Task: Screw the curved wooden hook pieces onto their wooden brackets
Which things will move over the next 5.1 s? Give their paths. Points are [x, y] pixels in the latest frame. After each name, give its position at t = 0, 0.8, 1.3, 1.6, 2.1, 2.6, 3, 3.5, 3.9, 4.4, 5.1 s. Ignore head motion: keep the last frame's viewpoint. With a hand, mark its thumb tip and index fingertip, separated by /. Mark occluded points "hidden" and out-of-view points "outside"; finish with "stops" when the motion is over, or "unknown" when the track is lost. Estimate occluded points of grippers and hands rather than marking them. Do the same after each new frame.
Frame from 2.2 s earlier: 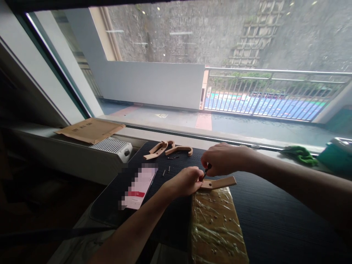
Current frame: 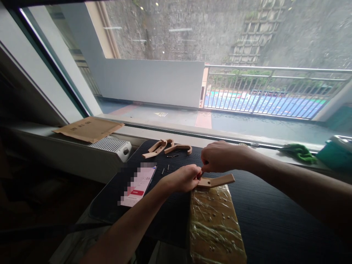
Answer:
right hand: [205, 169]/[211, 169] [204, 171]/[212, 171] [204, 171]/[210, 174] [203, 175]/[209, 175] [206, 178]/[206, 173] [206, 169]/[210, 172] [210, 168]/[214, 172] [209, 169]/[211, 174] [205, 172]/[206, 171] [200, 168]/[203, 171] [207, 171]/[212, 174]

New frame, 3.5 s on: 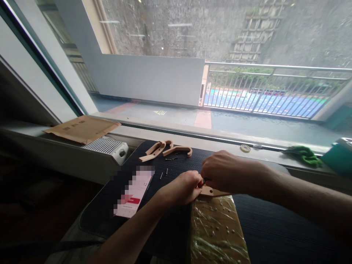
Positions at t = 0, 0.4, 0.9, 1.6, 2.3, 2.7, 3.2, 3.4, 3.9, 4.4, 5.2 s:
black-handled screwdriver: [205, 180] [203, 178] [200, 178] [204, 180] [204, 175] stops
right hand: [213, 179]/[215, 185] [208, 182]/[209, 180] [203, 178]/[206, 180] [211, 181]/[217, 186] [207, 176]/[212, 180] [209, 176]/[213, 181] [210, 177]/[212, 181] [207, 179]/[211, 178] [206, 176]/[211, 178] [207, 176]/[205, 179] [203, 177]/[208, 177]

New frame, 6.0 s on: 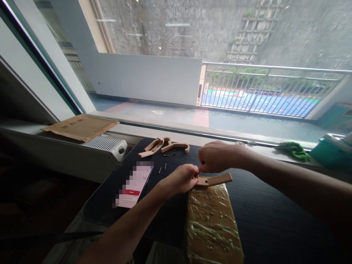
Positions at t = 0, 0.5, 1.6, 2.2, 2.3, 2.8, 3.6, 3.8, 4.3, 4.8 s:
right hand: [204, 170]/[210, 170] [202, 171]/[209, 170] [202, 168]/[204, 170] [202, 169]/[206, 169] [202, 169]/[206, 168] [202, 167]/[206, 169] [203, 168]/[206, 167] [205, 167]/[202, 169] [204, 167]/[204, 169] [205, 165]/[202, 168]

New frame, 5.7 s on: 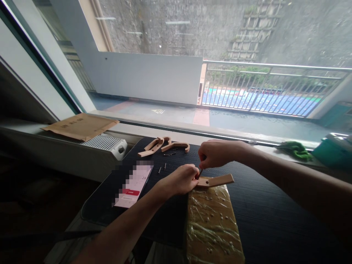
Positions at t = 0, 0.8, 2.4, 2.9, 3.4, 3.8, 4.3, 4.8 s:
black-handled screwdriver: [202, 168] [203, 161] hidden hidden [228, 171] [211, 173] [209, 173] [207, 173]
curved wooden hook: [212, 181] [213, 181] [207, 184] [206, 185] [209, 179] [208, 181] stops
left hand: [198, 180]/[197, 185] [197, 179]/[198, 183] [192, 187]/[193, 177] [191, 192]/[192, 181] [191, 184]/[194, 166] [196, 181]/[199, 179] [198, 181]/[198, 182] [197, 180]/[196, 182]

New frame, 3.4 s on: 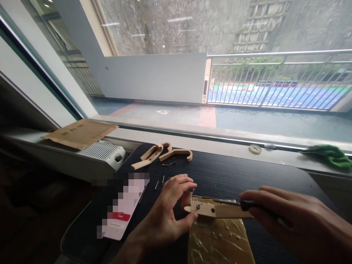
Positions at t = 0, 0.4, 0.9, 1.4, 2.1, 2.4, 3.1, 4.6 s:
black-handled screwdriver: [245, 205] [219, 210] [217, 209] [214, 211] [209, 208] [204, 211] [199, 206] [204, 198]
curved wooden hook: [217, 210] [215, 214] [216, 215] [214, 213] [215, 215] [214, 215] [221, 217] [221, 213]
left hand: [192, 216]/[195, 189] [198, 213]/[203, 208] [202, 212]/[202, 213] [201, 210]/[199, 211] [200, 211]/[198, 214] [199, 209]/[195, 216] [193, 216]/[192, 215] [198, 211]/[197, 213]
right hand: [249, 216]/[236, 209] [226, 211]/[223, 220] [224, 212]/[221, 219] [219, 212]/[221, 220] [218, 210]/[220, 218] [213, 211]/[216, 222] [204, 207]/[208, 211] [211, 205]/[205, 204]

